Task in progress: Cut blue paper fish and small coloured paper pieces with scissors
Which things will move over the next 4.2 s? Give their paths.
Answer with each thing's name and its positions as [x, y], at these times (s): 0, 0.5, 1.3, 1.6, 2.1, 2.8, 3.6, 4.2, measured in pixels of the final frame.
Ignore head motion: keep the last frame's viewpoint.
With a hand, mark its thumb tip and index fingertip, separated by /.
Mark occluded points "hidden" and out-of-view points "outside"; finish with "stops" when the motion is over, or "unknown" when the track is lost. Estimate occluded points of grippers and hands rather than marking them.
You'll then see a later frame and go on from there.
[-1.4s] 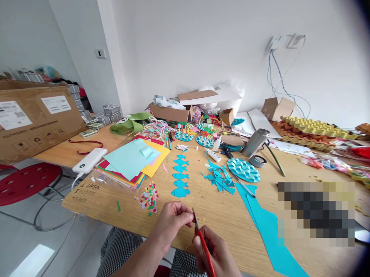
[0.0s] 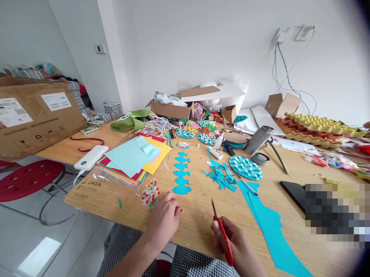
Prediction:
red-handled scissors: [220, 229] [218, 231] [220, 220] [220, 221] [214, 221] [200, 220] [196, 231] [189, 233]
small green paper piece: hidden hidden hidden hidden [177, 214] [189, 215] [187, 208] [187, 209]
left hand: [177, 207]/[182, 213] [146, 199]/[150, 196] [150, 220]/[153, 214] [142, 230]/[152, 226] [177, 211]/[178, 216] [188, 212]/[189, 216] [188, 207]/[186, 211] [187, 208]/[187, 212]
right hand: [208, 220]/[216, 236] [216, 229]/[217, 226] [217, 222]/[220, 216] [217, 223]/[219, 217] [206, 216]/[209, 218] [188, 214]/[194, 218] [187, 227]/[188, 236] [179, 229]/[184, 241]

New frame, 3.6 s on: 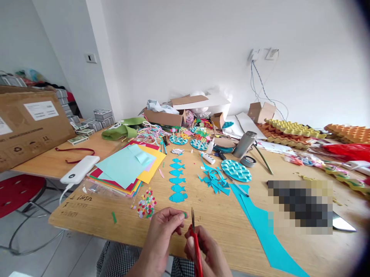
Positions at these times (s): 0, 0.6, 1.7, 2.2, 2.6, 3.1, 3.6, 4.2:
right hand: [186, 237]/[188, 246] [178, 239]/[184, 252] [184, 238]/[187, 252] [181, 241]/[186, 254] [180, 242]/[187, 254] [181, 240]/[187, 253] [180, 244]/[189, 255] [184, 240]/[189, 255]

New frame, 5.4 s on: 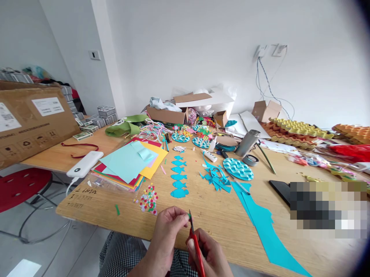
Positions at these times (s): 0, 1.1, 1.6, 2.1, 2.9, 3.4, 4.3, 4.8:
left hand: [189, 215]/[189, 221] [190, 217]/[189, 220] [191, 219]/[190, 224] [189, 218]/[189, 221] [191, 220]/[191, 224] [193, 220]/[191, 222] [191, 219]/[190, 224] [192, 222]/[191, 225]

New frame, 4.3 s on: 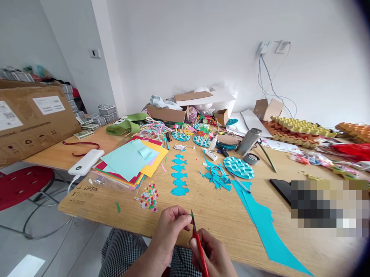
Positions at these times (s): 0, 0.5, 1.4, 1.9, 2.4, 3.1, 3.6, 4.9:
red-handled scissors: [197, 239] [197, 239] [198, 239] [198, 239] [198, 240] [197, 240] [197, 240] [182, 248]
small green paper piece: [191, 215] [191, 217] [192, 217] [192, 217] [192, 218] [191, 217] [190, 216] [179, 211]
left hand: [191, 216]/[190, 221] [192, 220]/[191, 222] [192, 218]/[191, 222] [193, 218]/[191, 220] [194, 220]/[192, 222] [191, 218]/[190, 221] [190, 217]/[189, 219] [164, 204]/[174, 204]
right hand: [188, 238]/[196, 251] [186, 240]/[195, 253] [189, 238]/[195, 251] [188, 239]/[195, 251] [189, 240]/[195, 252] [186, 242]/[195, 253] [185, 240]/[195, 253] [185, 253]/[177, 235]

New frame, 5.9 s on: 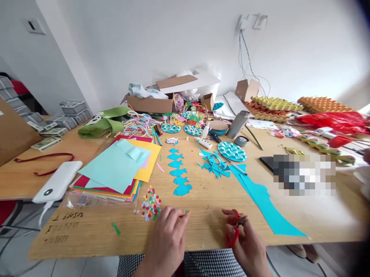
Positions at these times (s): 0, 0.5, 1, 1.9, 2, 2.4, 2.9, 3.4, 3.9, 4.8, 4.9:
red-handled scissors: [237, 226] [235, 233] [237, 235] [198, 248] [198, 248] [195, 249] [199, 243] [219, 247] [199, 273] outside outside
small green paper piece: [186, 212] [186, 212] [185, 214] [183, 218] [183, 218] hidden hidden hidden [180, 239] [179, 250] [179, 252]
left hand: [178, 225]/[191, 215] [178, 227]/[190, 216] [177, 229]/[190, 218] [181, 233]/[187, 224] [180, 233]/[187, 224] [179, 233]/[186, 228] [178, 232]/[185, 231] [174, 242]/[185, 234] [171, 272]/[178, 276] [170, 255]/[177, 266] [169, 253]/[178, 262]
right hand: [226, 227]/[225, 222] [227, 231]/[227, 226] [229, 234]/[228, 228] [202, 252]/[196, 247] [201, 252]/[195, 246] [198, 255]/[193, 246] [200, 246]/[193, 236] [211, 250]/[205, 229] [206, 272]/[190, 258] outside outside

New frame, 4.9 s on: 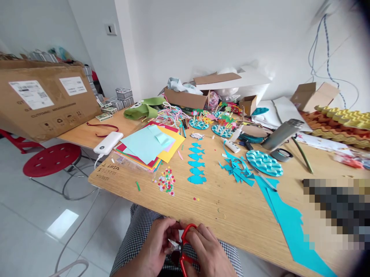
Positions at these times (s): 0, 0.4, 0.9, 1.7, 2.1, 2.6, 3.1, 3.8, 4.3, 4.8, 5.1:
red-handled scissors: [183, 247] [193, 246] [216, 239] [229, 225] [233, 222] [234, 216] [216, 234] [217, 233] [236, 221] [230, 221] [224, 230]
small green paper piece: [182, 220] [181, 223] [190, 225] [214, 224] [217, 218] [214, 207] [213, 204] [214, 205] [221, 217] [219, 212] [213, 206]
left hand: [173, 220]/[179, 229] [177, 217]/[181, 229] [190, 223]/[190, 233] [212, 221]/[212, 233] [215, 217]/[214, 225] [215, 208]/[210, 213] [213, 206]/[210, 211] [213, 206]/[210, 211] [220, 216]/[220, 225] [216, 212]/[216, 219] [213, 206]/[211, 208]
right hand: [190, 257]/[183, 247] [200, 253]/[189, 237] [204, 232]/[205, 232] [215, 218]/[220, 225] [218, 215]/[222, 219] [224, 210]/[220, 212] [202, 228]/[207, 239] [206, 225]/[209, 236] [223, 213]/[226, 216] [220, 211]/[222, 218] [216, 222]/[213, 228]

